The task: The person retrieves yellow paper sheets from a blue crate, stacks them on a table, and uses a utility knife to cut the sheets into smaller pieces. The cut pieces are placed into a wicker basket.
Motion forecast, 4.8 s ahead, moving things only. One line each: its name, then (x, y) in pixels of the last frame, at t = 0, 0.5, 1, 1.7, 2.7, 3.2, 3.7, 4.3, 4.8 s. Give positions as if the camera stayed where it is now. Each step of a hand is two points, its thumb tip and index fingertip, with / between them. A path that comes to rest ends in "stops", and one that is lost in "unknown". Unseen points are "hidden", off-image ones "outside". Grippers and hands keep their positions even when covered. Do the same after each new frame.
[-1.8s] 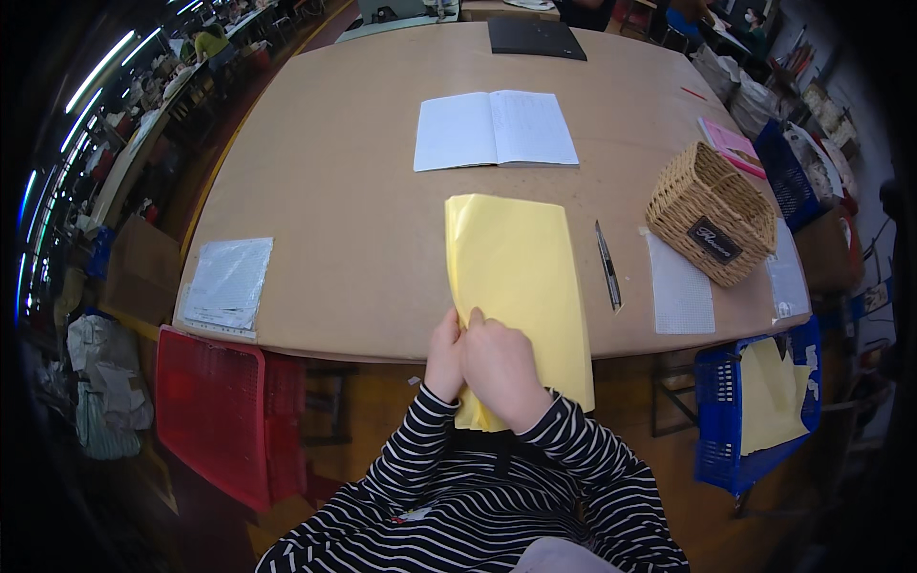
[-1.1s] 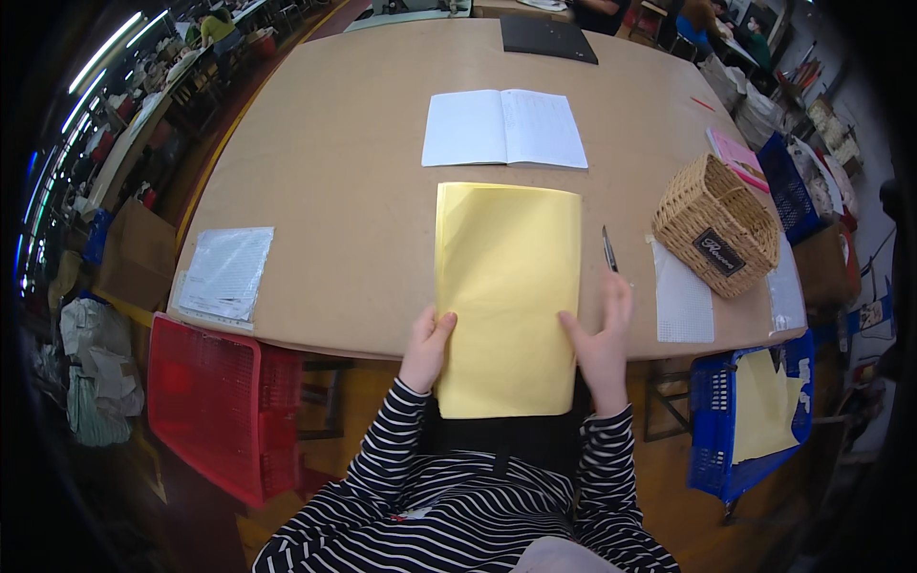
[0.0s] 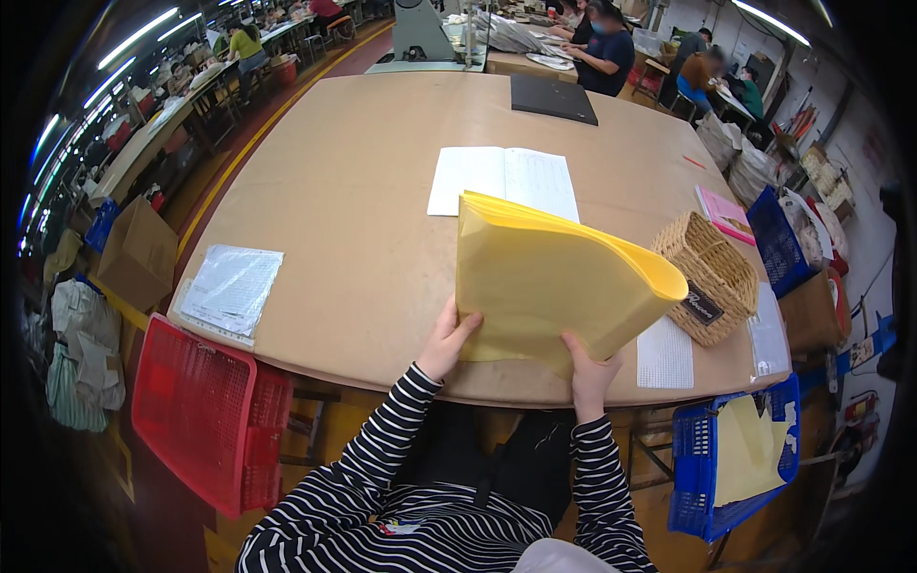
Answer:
stack of yellow paper sheets: (556, 284) (550, 293) (553, 292) (553, 291) (491, 335) (486, 328) (483, 324) (489, 318) (491, 314)
utility knife: (598, 316) (598, 316) (598, 316) (598, 316) (598, 316) (598, 316) (598, 316) (593, 327) (557, 309)
left hand: (477, 312)/(475, 282) (467, 315)/(475, 295) (462, 319)/(470, 301) (471, 315)/(473, 298) (439, 339)/(427, 341) (441, 340)/(428, 343) (438, 336)/(426, 340) (439, 321)/(427, 326) (442, 316)/(430, 319)
right hand: (563, 335)/(580, 324) (559, 350)/(571, 339) (572, 362)/(580, 345) (561, 355)/(576, 339) (523, 364)/(538, 337) (530, 328)/(544, 305) (523, 271)/(538, 252) (596, 336)/(605, 325) (556, 319)/(551, 308)

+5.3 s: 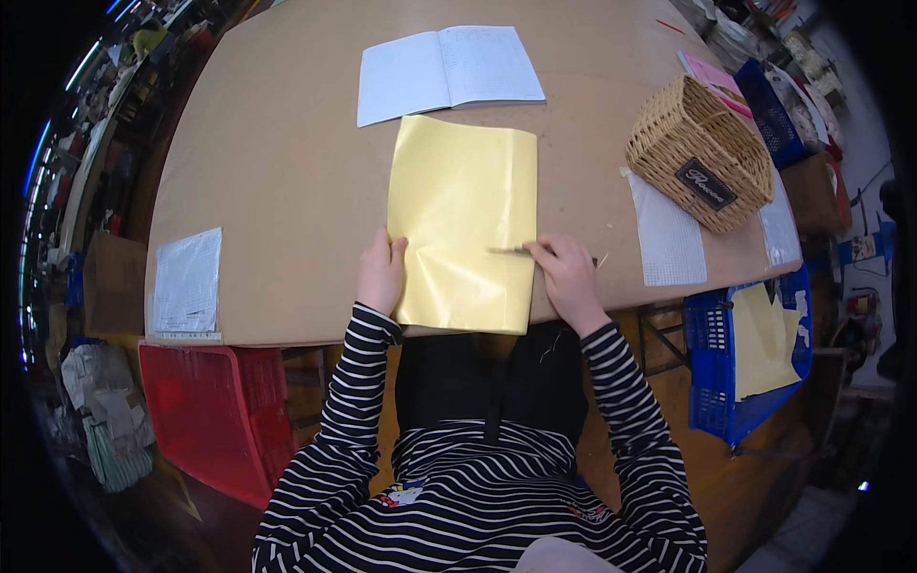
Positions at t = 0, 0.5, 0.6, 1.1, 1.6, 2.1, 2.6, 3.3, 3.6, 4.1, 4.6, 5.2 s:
stack of yellow paper sheets: (461, 225) (462, 211) (460, 210) (459, 211) (462, 216) (463, 216) (455, 212) (428, 164) (432, 182) (430, 214) (439, 227) (437, 228)
utility knife: (539, 254) (540, 274) (539, 267) (538, 317) (545, 254) (536, 156) (533, 121) (612, 357) (577, 352) (532, 375) (515, 360) (517, 358)
left hand: (402, 235)/(393, 241) (402, 224)/(392, 230) (400, 224)/(391, 229) (399, 223)/(388, 228) (403, 230)/(390, 230) (404, 232)/(394, 229) (396, 230)/(393, 227) (370, 196)/(381, 191) (372, 210)/(382, 205) (371, 231)/(369, 229) (492, 222)/(484, 190) unknown
right hand: (545, 257)/(534, 245) (546, 280)/(532, 264) (546, 283)/(533, 265) (543, 325)/(528, 307) (546, 261)/(532, 248) (537, 159)/(527, 151) (531, 124)/(525, 116) (597, 353)/(578, 334) (561, 343)/(543, 324) (522, 355)/(508, 345) (511, 363)/(499, 351) (514, 372)/(503, 367)

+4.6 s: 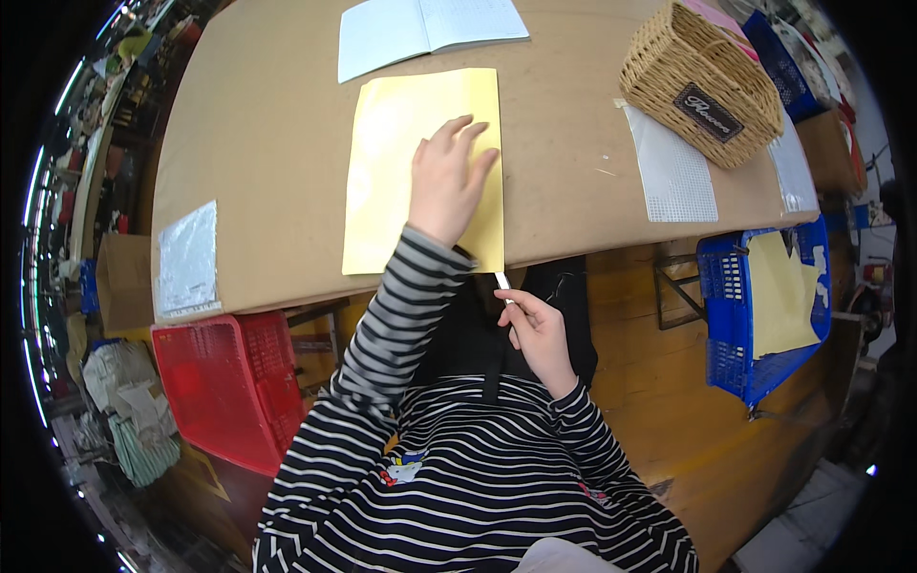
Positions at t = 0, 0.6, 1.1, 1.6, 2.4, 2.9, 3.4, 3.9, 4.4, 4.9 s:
utility knife: (510, 304) (513, 305) (517, 308) (522, 301) (528, 255) (526, 247) (528, 242) (527, 242) (527, 233) (525, 187)
right hand: (509, 308)/(496, 296) (512, 318)/(501, 314) (521, 323)/(505, 316) (530, 317)/(516, 310) (532, 254)/(518, 246) (530, 268)/(531, 240) (535, 264)/(534, 238) (538, 265)/(536, 240) (539, 256)/(535, 233) (540, 206)/(530, 179)

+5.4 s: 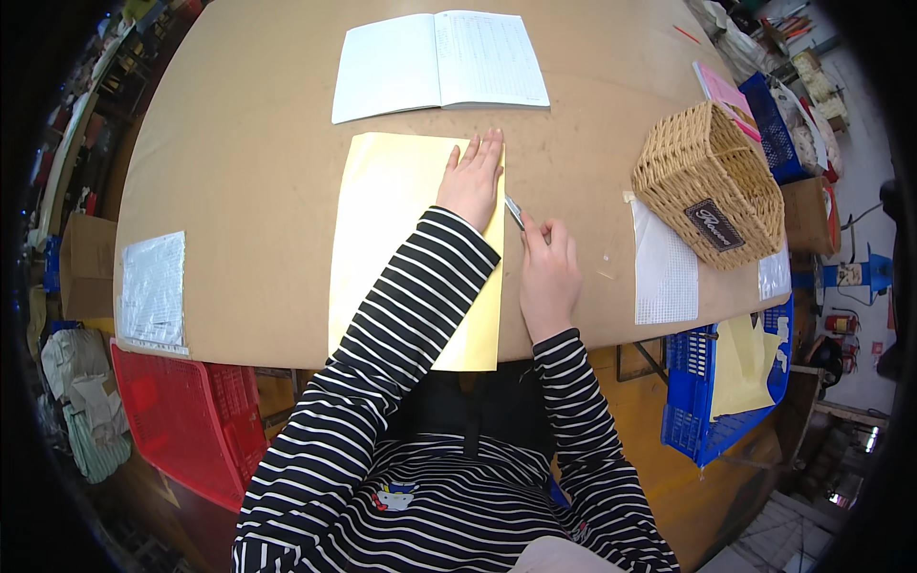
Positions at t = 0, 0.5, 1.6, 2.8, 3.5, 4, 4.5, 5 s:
stack of yellow paper sheets: (415, 248) (415, 248) (435, 255) (449, 259) (450, 251) stops
utility knife: (521, 223) (544, 156) (579, 203) stops
batch of yellow paper sheets: hidden hidden (360, 227) (278, 285) (278, 285) hidden hidden hidden
batch of yellow paper sheets: hidden hidden hidden hidden (319, 235) (275, 279) (275, 283) hidden
left hand: (499, 168)/(495, 132) (515, 181)/(487, 129) (305, 146)/(321, 148) (488, 351)/(492, 327) (277, 319)/(247, 311) (356, 345)/(320, 322) (480, 332)/(481, 310) (252, 321)/(235, 317)
right hand: (530, 242)/(526, 219) (551, 181)/(552, 163) (489, 302)/(488, 285) (549, 278)/(528, 278) (528, 287)/(522, 279) (531, 291)/(522, 283) (543, 277)/(524, 287) (521, 291)/(521, 280)

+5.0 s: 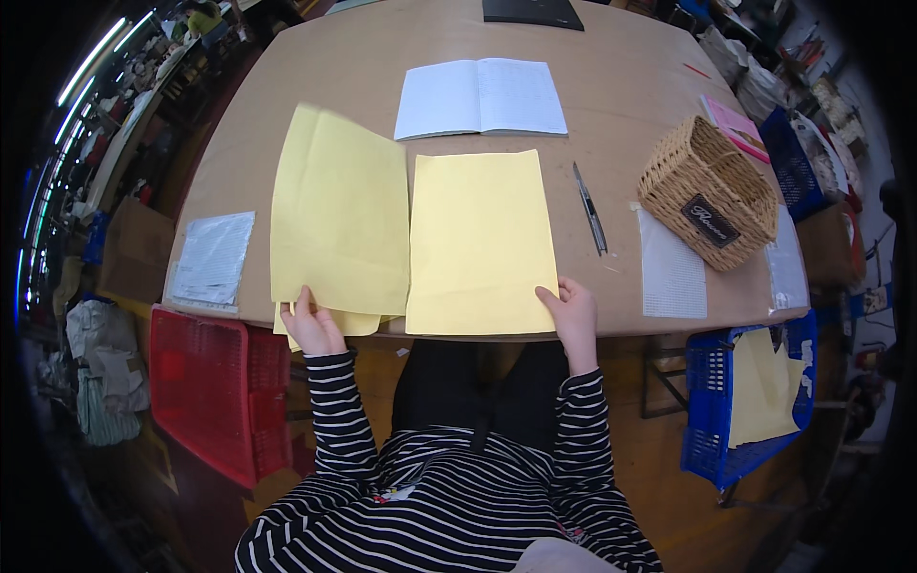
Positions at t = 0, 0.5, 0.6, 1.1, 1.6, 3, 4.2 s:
stack of yellow paper sheets: (480, 242) (493, 245) (493, 248) (494, 248) (537, 224) (544, 203) (542, 274)
batch of yellow paper sheets: (341, 218) (327, 239) (327, 244) (329, 253) (336, 249) stops
left hand: (305, 287)/(289, 285) (341, 297)/(317, 271) (356, 297)/(343, 268) (379, 332)/(375, 289) (452, 331)/(408, 290) (431, 233)/(429, 206) (498, 276)/(501, 254)
right hand: (541, 287)/(543, 281) (556, 293)/(551, 283) (557, 295)/(553, 282) (556, 295)/(555, 282) (579, 312)/(578, 295) (638, 284)/(642, 268) (545, 300)/(556, 279)

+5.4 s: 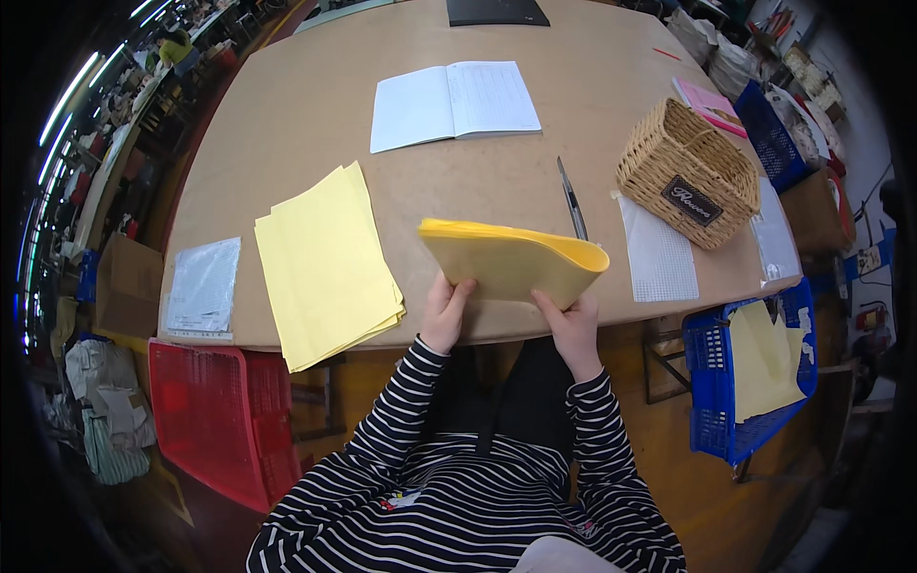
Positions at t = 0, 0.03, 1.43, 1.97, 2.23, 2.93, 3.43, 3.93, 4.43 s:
stack of yellow paper sheets: (513, 261) (513, 250) (505, 260) (498, 247) (499, 248) (499, 251) (496, 247) (497, 246) (473, 221)
utility knife: (572, 202) (572, 202) (572, 202) (561, 199) (536, 257) (534, 270) (543, 185) (536, 297) (576, 329)
left hand: (468, 275)/(470, 254) (469, 271)/(470, 249) (461, 268)/(454, 267) (457, 247)/(450, 251) (459, 248)/(452, 250) (460, 252)/(452, 251) (458, 250)/(449, 249) (459, 249)/(449, 246) (446, 236)/(449, 230)
right hand: (533, 293)/(537, 283) (532, 290)/(537, 279) (494, 304)/(504, 267) (565, 212)/(574, 207) (550, 268)/(552, 262) (543, 281)/(534, 269) (549, 194)/(546, 185) (547, 306)/(537, 293) (560, 343)/(561, 321)

